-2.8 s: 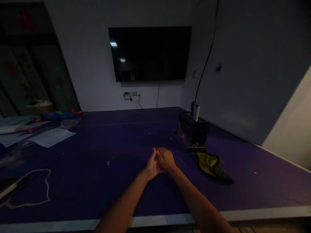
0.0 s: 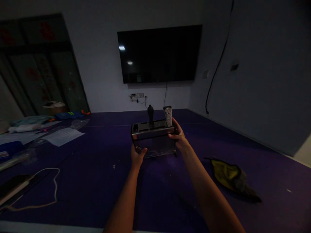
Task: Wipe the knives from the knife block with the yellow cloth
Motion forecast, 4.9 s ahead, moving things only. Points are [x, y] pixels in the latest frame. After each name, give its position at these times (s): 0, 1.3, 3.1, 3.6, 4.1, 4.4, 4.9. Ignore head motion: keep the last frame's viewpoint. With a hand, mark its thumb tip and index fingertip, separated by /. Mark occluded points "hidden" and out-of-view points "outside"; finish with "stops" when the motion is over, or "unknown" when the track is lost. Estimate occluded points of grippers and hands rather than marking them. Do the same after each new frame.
black knife block: [155, 138] [126, 137] stops
steel cleaver with silver handle: [169, 119] [135, 115] [136, 116] [132, 106] [176, 135] [180, 149] [170, 149]
yellow and grey cloth: [232, 178] [232, 178] [184, 169] [184, 170] [192, 178] [194, 175] [186, 177]
right hand: [169, 134]/[173, 119] [181, 124]/[180, 122] [180, 152]/[182, 153] [181, 151]/[182, 152] [188, 145]/[179, 154] [182, 150]/[182, 153] [178, 152]/[176, 154]

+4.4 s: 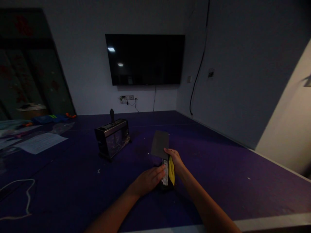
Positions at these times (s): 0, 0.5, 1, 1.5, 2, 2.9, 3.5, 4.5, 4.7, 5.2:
steel cleaver with silver handle: [161, 149] [153, 150] [144, 145] [151, 145] [149, 145] [147, 144] [155, 145] [155, 145] [155, 143] [158, 143]
yellow and grey cloth: [172, 172] [165, 174] [166, 156] [168, 158] [158, 159] [159, 154] [164, 154] [169, 151] [162, 153] [165, 152]
left hand: [159, 176]/[165, 172] [161, 169]/[160, 170] [154, 163]/[151, 165] [157, 167]/[152, 169] [156, 166]/[153, 167] [154, 166]/[153, 167] [160, 170]/[156, 170] [158, 169]/[155, 169] [158, 171]/[155, 175] [159, 171]/[157, 169]
right hand: [164, 149]/[164, 153] [160, 151]/[159, 154] [178, 146]/[184, 137] [175, 146]/[175, 149] [163, 160]/[155, 149] [158, 168]/[146, 162] [166, 156]/[158, 144] [167, 158]/[157, 150] [157, 165]/[147, 159] [164, 161]/[152, 153]

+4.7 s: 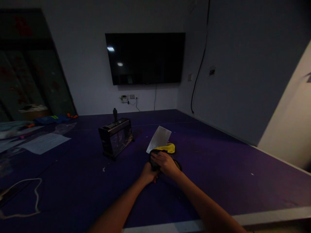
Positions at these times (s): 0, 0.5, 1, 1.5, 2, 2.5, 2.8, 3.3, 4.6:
steel cleaver with silver handle: [158, 142] [161, 141] [165, 148] [163, 147] [165, 149] [163, 144] [162, 142] [164, 142] [167, 142]
yellow and grey cloth: [166, 151] [169, 150] [177, 146] [172, 146] [178, 146] [169, 150] [169, 154] [170, 154] [174, 153]
right hand: [161, 163]/[151, 158] [168, 159]/[155, 151] [177, 150]/[171, 140] [174, 150]/[168, 138] [181, 149]/[175, 135] [172, 153]/[162, 143] [163, 158]/[153, 153] [164, 156]/[154, 152] [170, 155]/[159, 147]

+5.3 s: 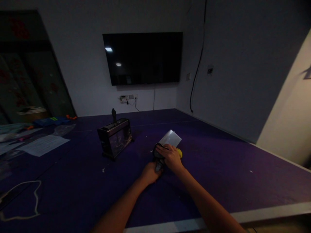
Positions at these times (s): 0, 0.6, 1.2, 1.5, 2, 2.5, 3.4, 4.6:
steel cleaver with silver handle: [168, 141] [167, 151] [166, 142] [168, 142] [168, 153] [163, 147] [160, 142] [156, 142]
yellow and grey cloth: [172, 153] [173, 147] [167, 154] [169, 154] [179, 147] [179, 148] [168, 154] [170, 159]
left hand: [162, 171]/[161, 170] [163, 173]/[160, 169] [162, 170]/[161, 170] [162, 171]/[161, 169] [163, 173]/[160, 170] [161, 170]/[159, 170] [160, 168]/[159, 170] [146, 157]/[145, 155]
right hand: [166, 156]/[155, 149] [177, 151]/[168, 141] [162, 159]/[150, 154] [165, 158]/[153, 152] [182, 148]/[174, 138] [181, 148]/[175, 138] [161, 160]/[151, 154] [172, 150]/[171, 147]

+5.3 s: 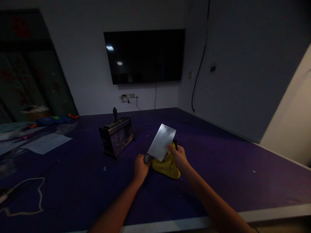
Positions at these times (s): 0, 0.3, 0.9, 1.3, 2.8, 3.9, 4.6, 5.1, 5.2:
steel cleaver with silver handle: [161, 144] [162, 144] [154, 143] [159, 144] [149, 142] [163, 148] [152, 142] [159, 145] [160, 147]
yellow and grey cloth: [168, 166] [171, 166] [175, 159] [173, 153] [171, 156] [178, 151] [170, 156] [169, 153] [171, 152]
left hand: [152, 161]/[148, 160] [159, 163]/[158, 165] [156, 158]/[152, 164] [158, 162]/[154, 165] [152, 159]/[150, 162] [160, 167]/[155, 168] [153, 161]/[151, 164] [157, 166]/[154, 166] [158, 167]/[155, 167]
right hand: [168, 146]/[168, 147] [169, 144]/[170, 147] [177, 143]/[176, 140] [177, 151]/[167, 141] [167, 160]/[154, 155] [181, 148]/[172, 136] [164, 159]/[152, 156] [171, 154]/[160, 148] [174, 153]/[163, 145]

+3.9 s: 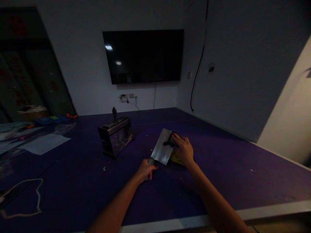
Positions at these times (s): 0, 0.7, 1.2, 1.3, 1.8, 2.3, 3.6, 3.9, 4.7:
steel cleaver with silver handle: [163, 148] [151, 142] [158, 144] [160, 147] [165, 151] [159, 144] [163, 150] [165, 152] [158, 143]
yellow and grey cloth: [177, 151] [170, 156] [168, 153] [170, 151] [178, 150] [167, 153] [171, 147] [176, 147] [170, 155]
left hand: [159, 167]/[155, 168] [153, 161]/[150, 163] [157, 165]/[154, 166] [158, 167]/[154, 166] [159, 169]/[156, 168] [156, 166]/[155, 165] [158, 169]/[155, 167] [159, 170]/[156, 168] [156, 164]/[154, 166]
right hand: [181, 148]/[171, 136] [163, 159]/[151, 156] [170, 154]/[159, 148] [173, 152]/[162, 145] [181, 148]/[172, 138] [170, 154]/[159, 148] [176, 150]/[166, 141] [178, 148]/[170, 138] [161, 158]/[151, 154]

